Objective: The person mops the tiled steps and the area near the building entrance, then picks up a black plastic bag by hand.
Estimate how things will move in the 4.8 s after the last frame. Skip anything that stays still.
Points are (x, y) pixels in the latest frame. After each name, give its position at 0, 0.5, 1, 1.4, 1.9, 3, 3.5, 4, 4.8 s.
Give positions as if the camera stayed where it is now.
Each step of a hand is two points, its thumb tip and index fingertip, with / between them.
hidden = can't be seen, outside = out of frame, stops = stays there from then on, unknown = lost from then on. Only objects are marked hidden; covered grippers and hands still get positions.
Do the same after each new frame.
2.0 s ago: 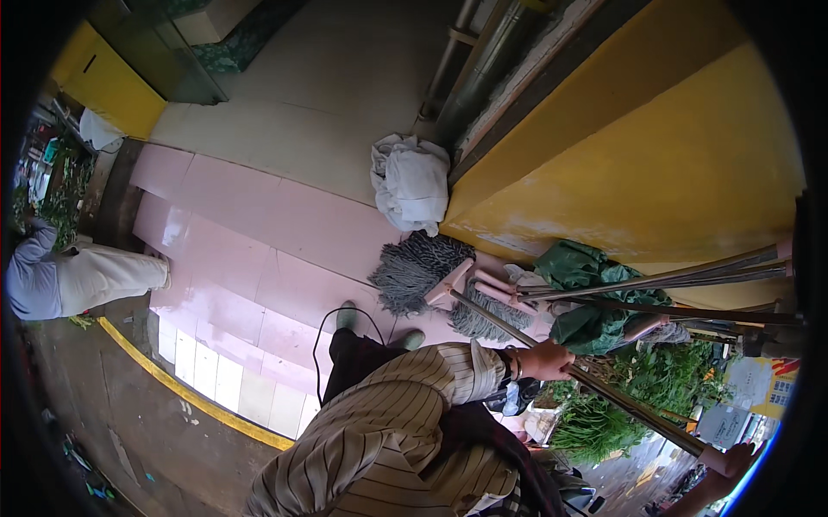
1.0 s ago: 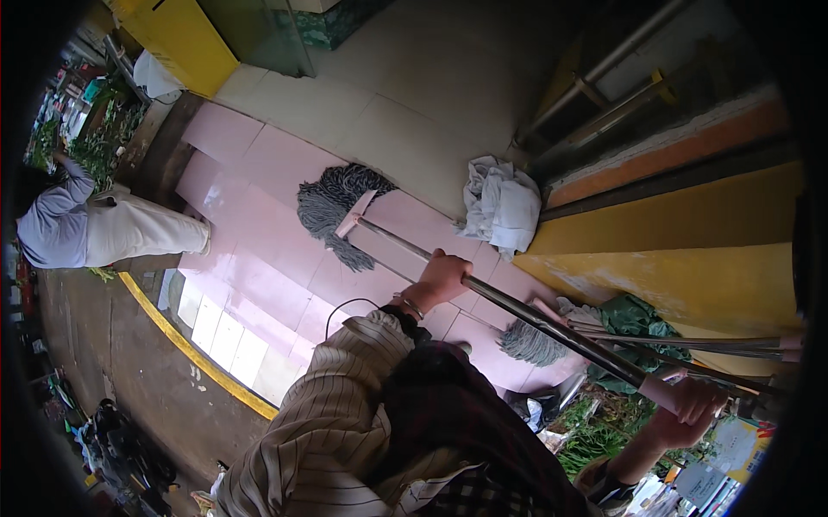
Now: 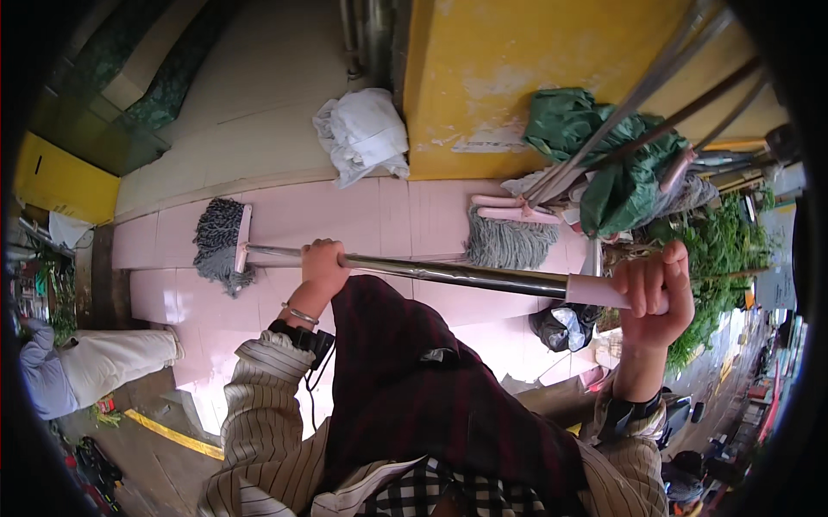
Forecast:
dark gray string mop with metal handle: (292, 256) (552, 354) (640, 341) (644, 328) (641, 317) (706, 300) (710, 287) (711, 270) (683, 273)
left hand: (349, 258)/(339, 261) (579, 399)/(578, 391) (615, 379)/(613, 370) (567, 336)/(565, 326) (566, 327)/(557, 321) (650, 289)/(647, 285) (646, 274)/(641, 270) (654, 249)/(646, 246) (634, 280)/(626, 277)

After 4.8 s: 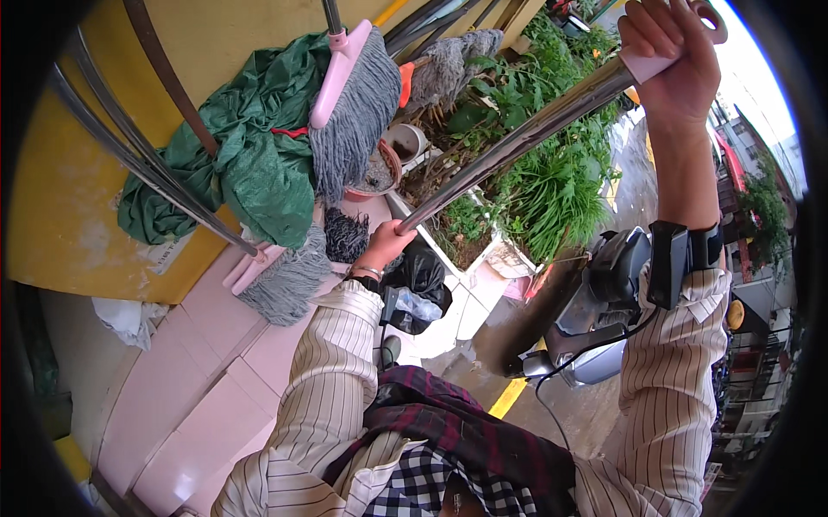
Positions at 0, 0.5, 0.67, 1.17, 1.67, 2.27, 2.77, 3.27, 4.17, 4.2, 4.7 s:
dark gray string mop with metal handle: (417, 217) (405, 255) (347, 291) (346, 309) (275, 364) (228, 430) (341, 349) (323, 386) (210, 467) (207, 467) (191, 471)
left hand: (417, 234)/(409, 236) (415, 257)/(407, 261) (426, 264)/(419, 269) (415, 286)/(412, 291) (337, 341)/(335, 342) (283, 412)/(277, 412) (403, 337)/(394, 332) (391, 335)/(384, 335) (253, 411)/(252, 408) (251, 412)/(250, 410) (218, 447)/(219, 446)
right hand: (685, 4)/outside (702, 53)/(692, 41) (716, 79)/(721, 108) (702, 110)/(705, 141) (549, 128)/(555, 158) (412, 273)/(407, 272) unknown

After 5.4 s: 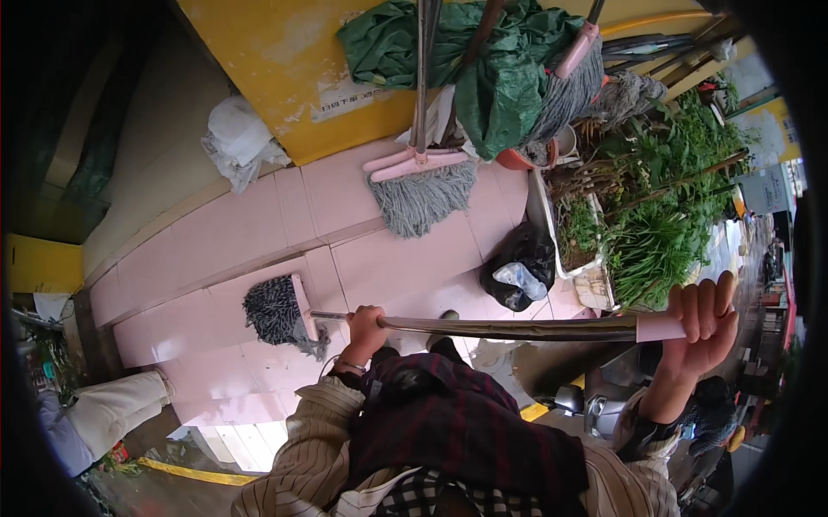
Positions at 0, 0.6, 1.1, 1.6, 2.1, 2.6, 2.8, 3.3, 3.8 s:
dark gray string mop with metal handle: (339, 317) (334, 269) (314, 314) (312, 312) (303, 313) (297, 313) (295, 308) (272, 309) (289, 305)
black plastic bag: (519, 268) (519, 268) (519, 268) (519, 268) (521, 259) (522, 263) (527, 274) (530, 368) (524, 389)
left hand: (391, 321)/(383, 323) (369, 265)/(367, 278) (277, 307)/(279, 317) (263, 314)/(262, 328) (245, 311)/(248, 326) (227, 312)/(231, 311) (224, 307)/(232, 307) (213, 302)/(226, 302) (246, 307)/(227, 295)
right hand: (738, 311)/(722, 314) (625, 289)/(625, 278) (531, 306)/(531, 303) (516, 290)/(518, 288) (528, 273)/(530, 256) (526, 284)/(527, 268) (534, 309)/(536, 294) (545, 387)/(549, 373) (529, 415)/(530, 412)

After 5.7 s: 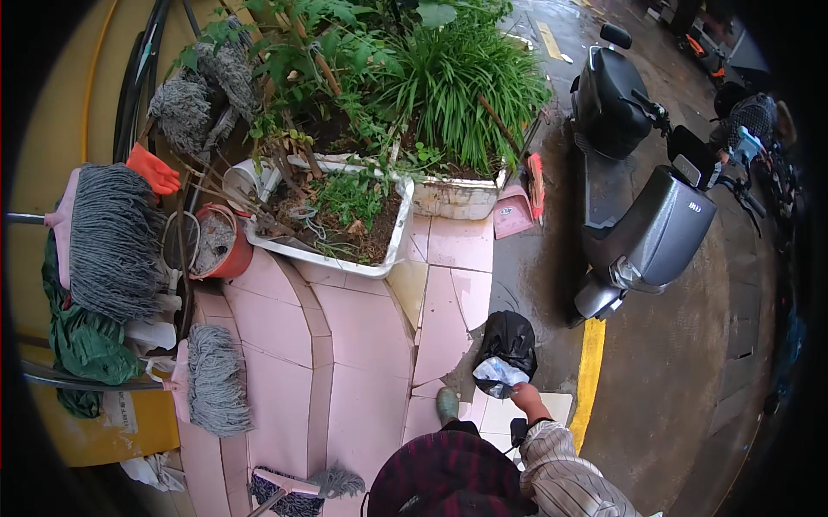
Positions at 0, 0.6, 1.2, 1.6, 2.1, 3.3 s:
dark gray string mop with metal handle: (269, 501) (224, 513) (316, 492) outside outside (339, 442)
black plastic bag: (505, 354) (492, 394) (492, 394) (492, 394) (492, 394) hidden
left hand: outside (237, 500)/(239, 504) (312, 501)/(305, 503) (311, 500)/(307, 499) (386, 472)/(377, 474) (383, 377)/(386, 378)
right hand: (512, 395)/(513, 388) (347, 434)/(340, 418) unknown

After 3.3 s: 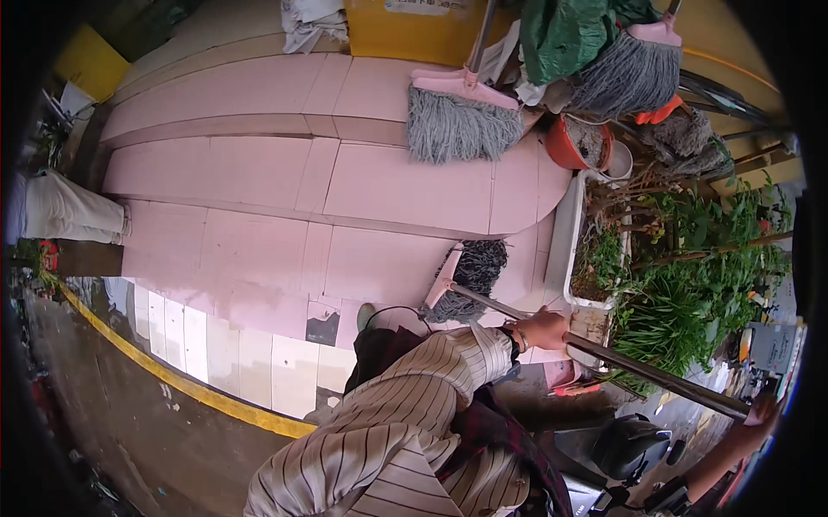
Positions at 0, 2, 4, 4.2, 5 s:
dark gray string mop with metal handle: (505, 309) (439, 313) (547, 424) (554, 455) (577, 393)
left hand: (562, 341)/(556, 340) (495, 349)/(494, 345) (535, 473)/(535, 464) (559, 460)/(560, 449) (515, 401)/(523, 396)

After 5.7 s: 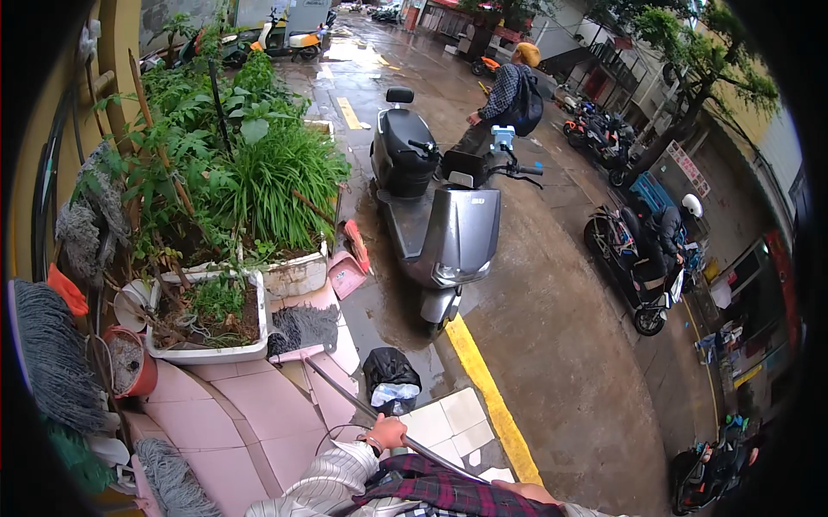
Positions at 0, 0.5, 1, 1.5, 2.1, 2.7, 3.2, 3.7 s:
dark gray string mop with metal handle: (356, 402) (325, 367) (335, 377) (423, 428) outside outside outside outside
left hand: (403, 442)/(398, 438) (361, 398)/(360, 395) (379, 382)/(364, 383) (417, 401)/(403, 408) (447, 472)/(439, 471) (467, 514)/(459, 514) outside (485, 504)/(472, 508)
right hand: (499, 498)/(492, 484) (461, 452)/(447, 438) (483, 445)/(475, 439) (556, 450)/(542, 452) outside outside outside outside

